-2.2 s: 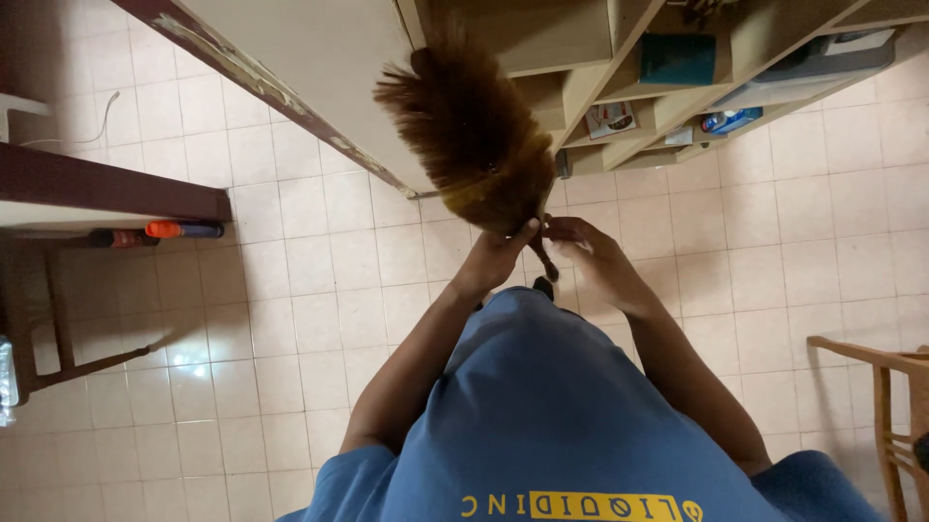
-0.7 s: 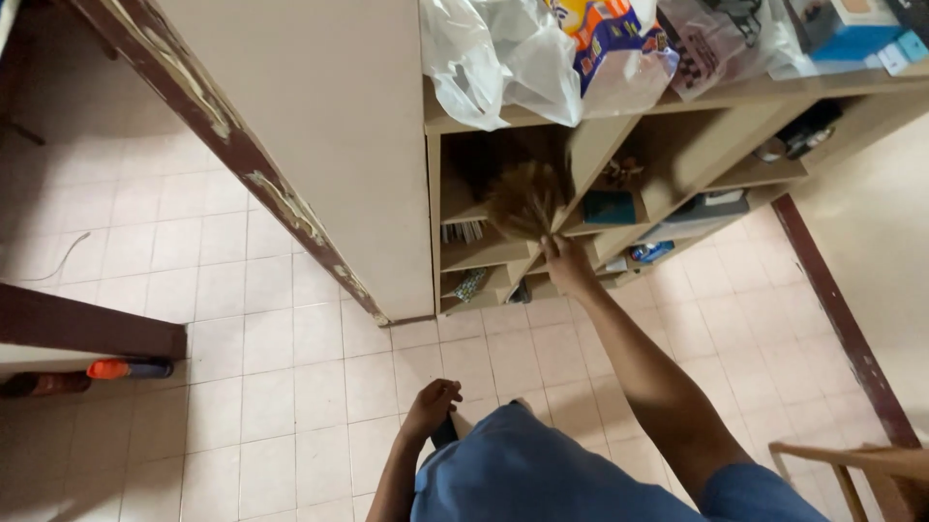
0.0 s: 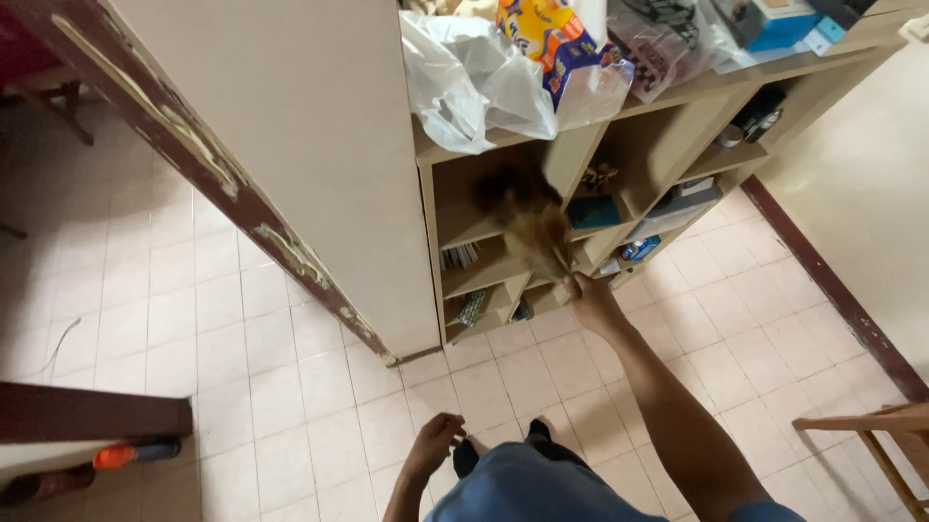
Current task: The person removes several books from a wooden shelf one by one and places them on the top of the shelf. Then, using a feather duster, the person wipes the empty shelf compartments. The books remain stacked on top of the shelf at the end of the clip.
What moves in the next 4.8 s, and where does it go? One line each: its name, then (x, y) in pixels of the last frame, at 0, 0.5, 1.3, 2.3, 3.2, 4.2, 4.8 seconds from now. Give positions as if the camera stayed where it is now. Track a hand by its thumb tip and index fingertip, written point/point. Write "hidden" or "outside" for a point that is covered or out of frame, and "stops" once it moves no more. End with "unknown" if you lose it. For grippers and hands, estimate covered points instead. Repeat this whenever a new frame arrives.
brown feather duster: (528, 220) (596, 181) (602, 219) (550, 241) (511, 205) (499, 202) (497, 221)
left hand: (459, 420)/(463, 424) (459, 428)/(465, 432) (474, 424)/(479, 430) (520, 452)/(516, 453) stops
right hand: (569, 274)/(568, 287) (635, 238)/(630, 245) (660, 260)/(655, 272) (582, 289)/(576, 297) (538, 243)/(530, 262) (520, 243)/(511, 252) (551, 251)/(541, 256)

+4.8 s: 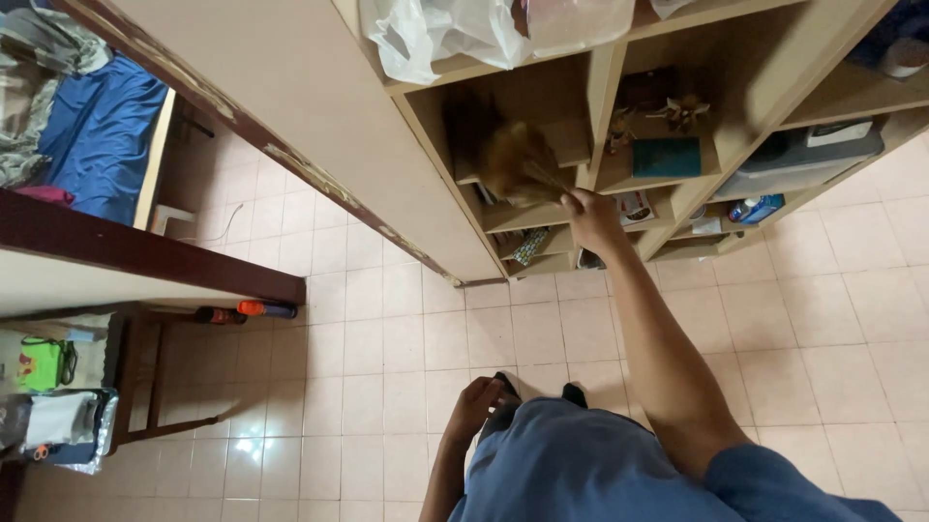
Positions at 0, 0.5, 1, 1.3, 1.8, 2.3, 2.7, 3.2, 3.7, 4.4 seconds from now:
brown feather duster: (511, 157) (469, 152) (454, 133) (580, 88) (592, 122) (553, 145) (562, 136) (501, 152) (542, 154) (515, 144)
left hand: (496, 383)/(504, 387) (489, 372)/(496, 374) (468, 365)/(474, 367) (459, 357)/(468, 359) (462, 346)/(472, 349) (458, 352)/(469, 359) (463, 357)/(473, 364) (458, 360)/(468, 367) (454, 352)/(462, 353) (461, 352)/(467, 354)
right hand: (564, 197)/(560, 201) (495, 218)/(492, 227) (469, 173)/(474, 178) (588, 137)/(583, 135) (607, 182)/(611, 185) (568, 198)/(572, 217) (565, 194)/(559, 204) (533, 195)/(532, 206) (561, 211)/(575, 207) (546, 180)/(549, 190)

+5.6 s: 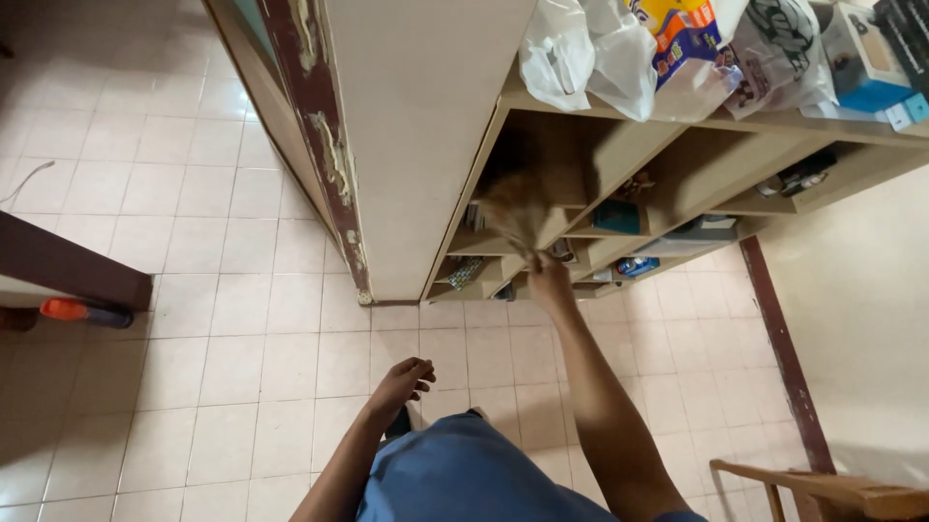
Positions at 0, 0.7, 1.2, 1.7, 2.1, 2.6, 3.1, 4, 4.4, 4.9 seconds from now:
brown feather duster: (514, 203) (531, 158) (637, 172) (562, 199) (562, 175) (508, 178) (542, 175) (503, 166) (520, 159) (513, 137)
right hand: (531, 256)/(531, 256) (549, 198)/(539, 216) (663, 222)/(655, 226) (567, 253)/(564, 253) (566, 226)/(561, 231) (528, 210)/(519, 216) (547, 222)/(544, 224) (513, 210)/(509, 209) (519, 209)/(506, 217) (531, 163)/(517, 168)

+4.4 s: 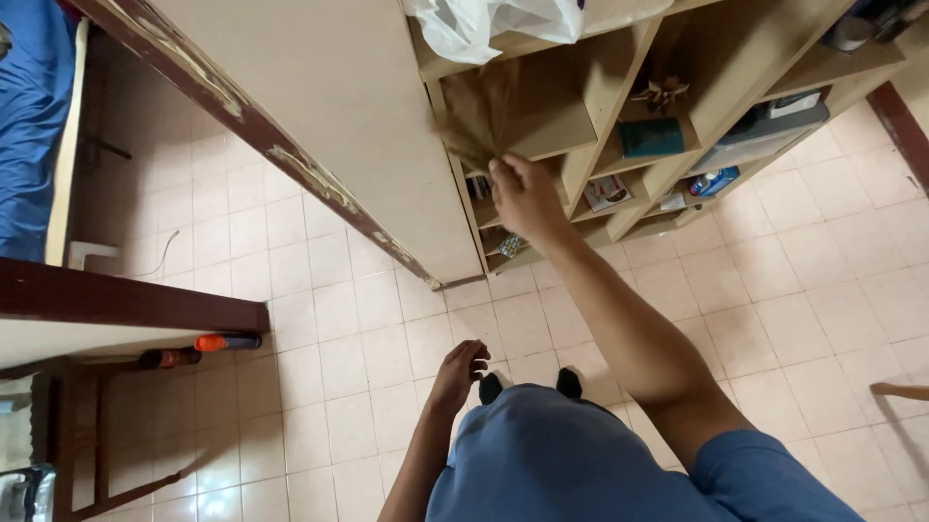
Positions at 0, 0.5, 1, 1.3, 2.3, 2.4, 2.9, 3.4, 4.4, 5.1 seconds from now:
brown feather duster: (476, 116) (453, 98) (610, 73) (562, 123) (509, 152) (531, 127) (514, 168) (553, 142) (522, 148) (541, 136)
left hand: (478, 341)/(487, 348) (478, 344)/(487, 351) (479, 346)/(486, 353) (482, 341)/(489, 347) (480, 360)/(476, 367) (482, 364)/(478, 370) (475, 372)/(476, 374) (485, 356)/(486, 358) (485, 374)/(481, 377) (490, 374)/(488, 375)
right hand: (488, 169)/(484, 180) (478, 120)/(472, 127) (629, 115)/(629, 118) (588, 166)/(589, 167) (554, 181)/(552, 184) (561, 168)/(557, 171) (555, 212)/(550, 216) (580, 194)/(583, 206) (557, 199)/(561, 203) (571, 186)/(570, 187)

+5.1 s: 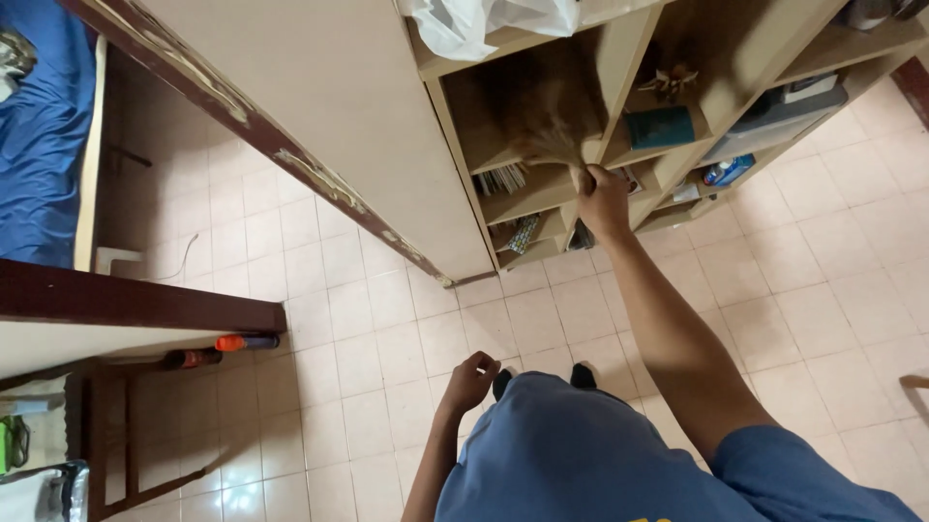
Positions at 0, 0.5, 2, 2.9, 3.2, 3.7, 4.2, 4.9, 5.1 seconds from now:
brown feather duster: (544, 128) (500, 151) (588, 111) (560, 142) (524, 186) (524, 225) (518, 230) (525, 232) (505, 222)
left hand: (498, 368)/(496, 368) (502, 357)/(498, 359) (507, 372)/(504, 375) (494, 368)/(492, 370) (492, 344)/(497, 339) (490, 343)/(501, 341) (490, 349)/(500, 347) (492, 336)/(504, 337) (493, 329)/(504, 327)
right hand: (576, 177)/(575, 179) (522, 196)/(529, 202) (635, 147)/(636, 153) (579, 202)/(567, 208) (510, 262)/(512, 259) (508, 292)/(505, 291) (505, 302)/(506, 295) (514, 295)/(505, 298) (537, 308)/(507, 306)

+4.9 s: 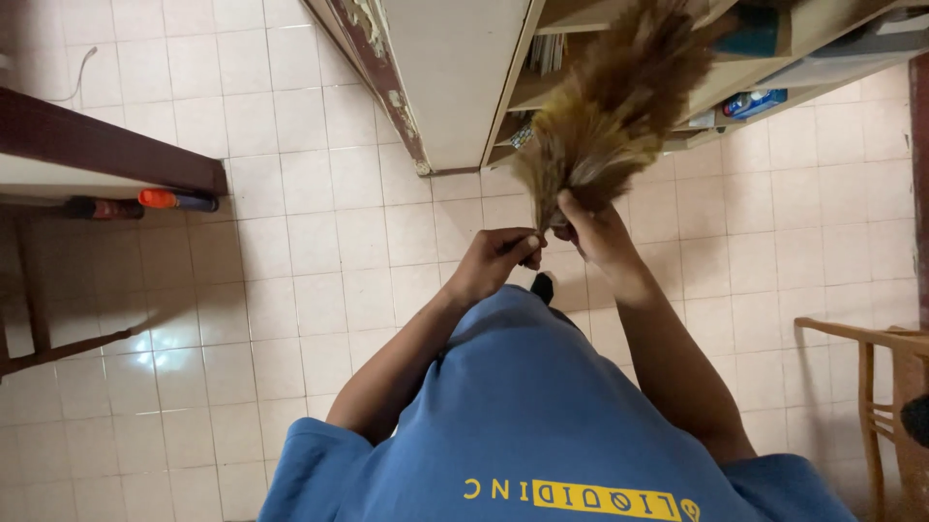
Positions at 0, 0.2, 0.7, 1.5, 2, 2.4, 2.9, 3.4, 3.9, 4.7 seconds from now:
brown feather duster: (602, 123) (578, 105) (676, 106) (617, 14) (583, 0) outside outside outside (572, 19) outside
left hand: (535, 240)/(546, 242) (535, 232)/(544, 231) (558, 258)/(549, 246) (535, 261)/(534, 264) (544, 240)/(544, 246) (533, 243)/(535, 255) (538, 230)/(538, 237) (533, 238)/(534, 243) (531, 235)/(530, 243) (539, 230)/(542, 237)
right hand: (570, 197)/(554, 199) (597, 217)/(552, 208) (598, 202)/(585, 204) (630, 94)/(622, 106) (587, 61)/(577, 73) (583, 15)/(570, 32) (560, 59)/(551, 63) (566, 29)/(551, 44) (591, 95)/(577, 97) (729, 25)/(722, 26)

